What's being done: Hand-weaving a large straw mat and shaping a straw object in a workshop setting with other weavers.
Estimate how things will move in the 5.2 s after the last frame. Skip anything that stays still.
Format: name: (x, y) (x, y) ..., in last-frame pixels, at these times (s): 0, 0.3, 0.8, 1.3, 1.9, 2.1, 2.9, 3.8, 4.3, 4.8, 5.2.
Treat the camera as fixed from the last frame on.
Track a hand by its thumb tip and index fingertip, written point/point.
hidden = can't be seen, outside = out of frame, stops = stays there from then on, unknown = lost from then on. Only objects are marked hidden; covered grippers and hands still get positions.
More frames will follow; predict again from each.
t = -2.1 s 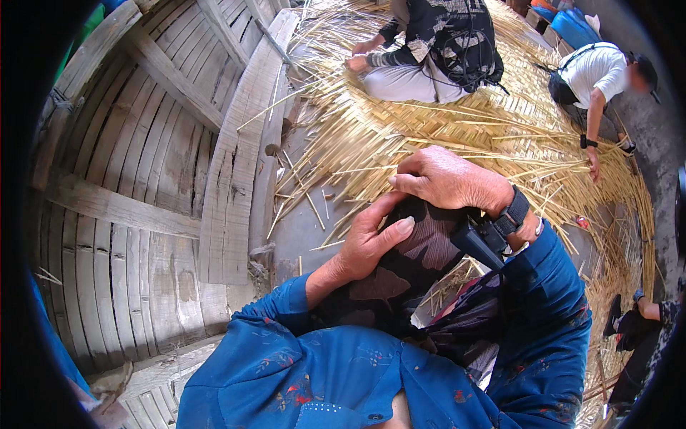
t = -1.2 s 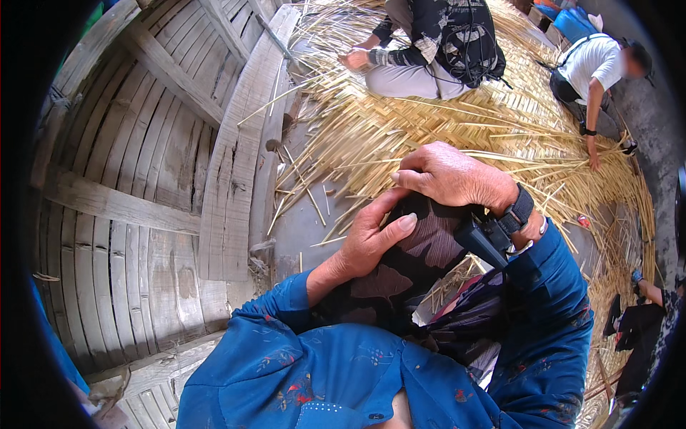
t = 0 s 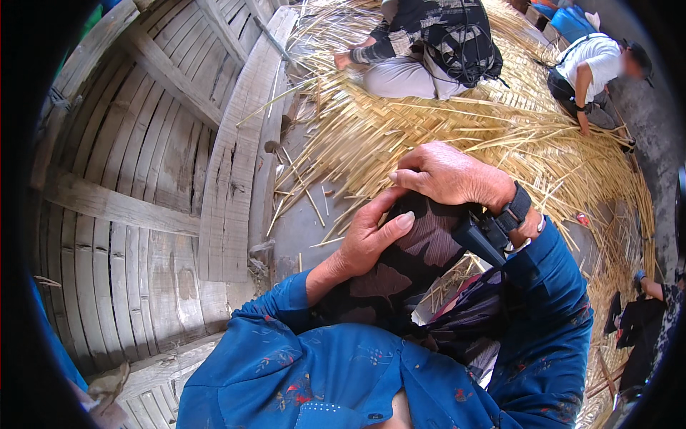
left hand: (410, 219)/(414, 185) (404, 220)/(407, 185) (393, 218)/(397, 182) (390, 215)/(394, 182) stops
right hand: (400, 178)/(407, 181) (396, 178)/(407, 181) (390, 182)/(396, 182) (388, 181)/(394, 181) (387, 181)/(394, 179) (387, 181)/(393, 180) (387, 180)/(394, 179) (388, 179)/(395, 179) (389, 180)/(395, 179) (393, 180)/(401, 181) (389, 181)/(394, 182)

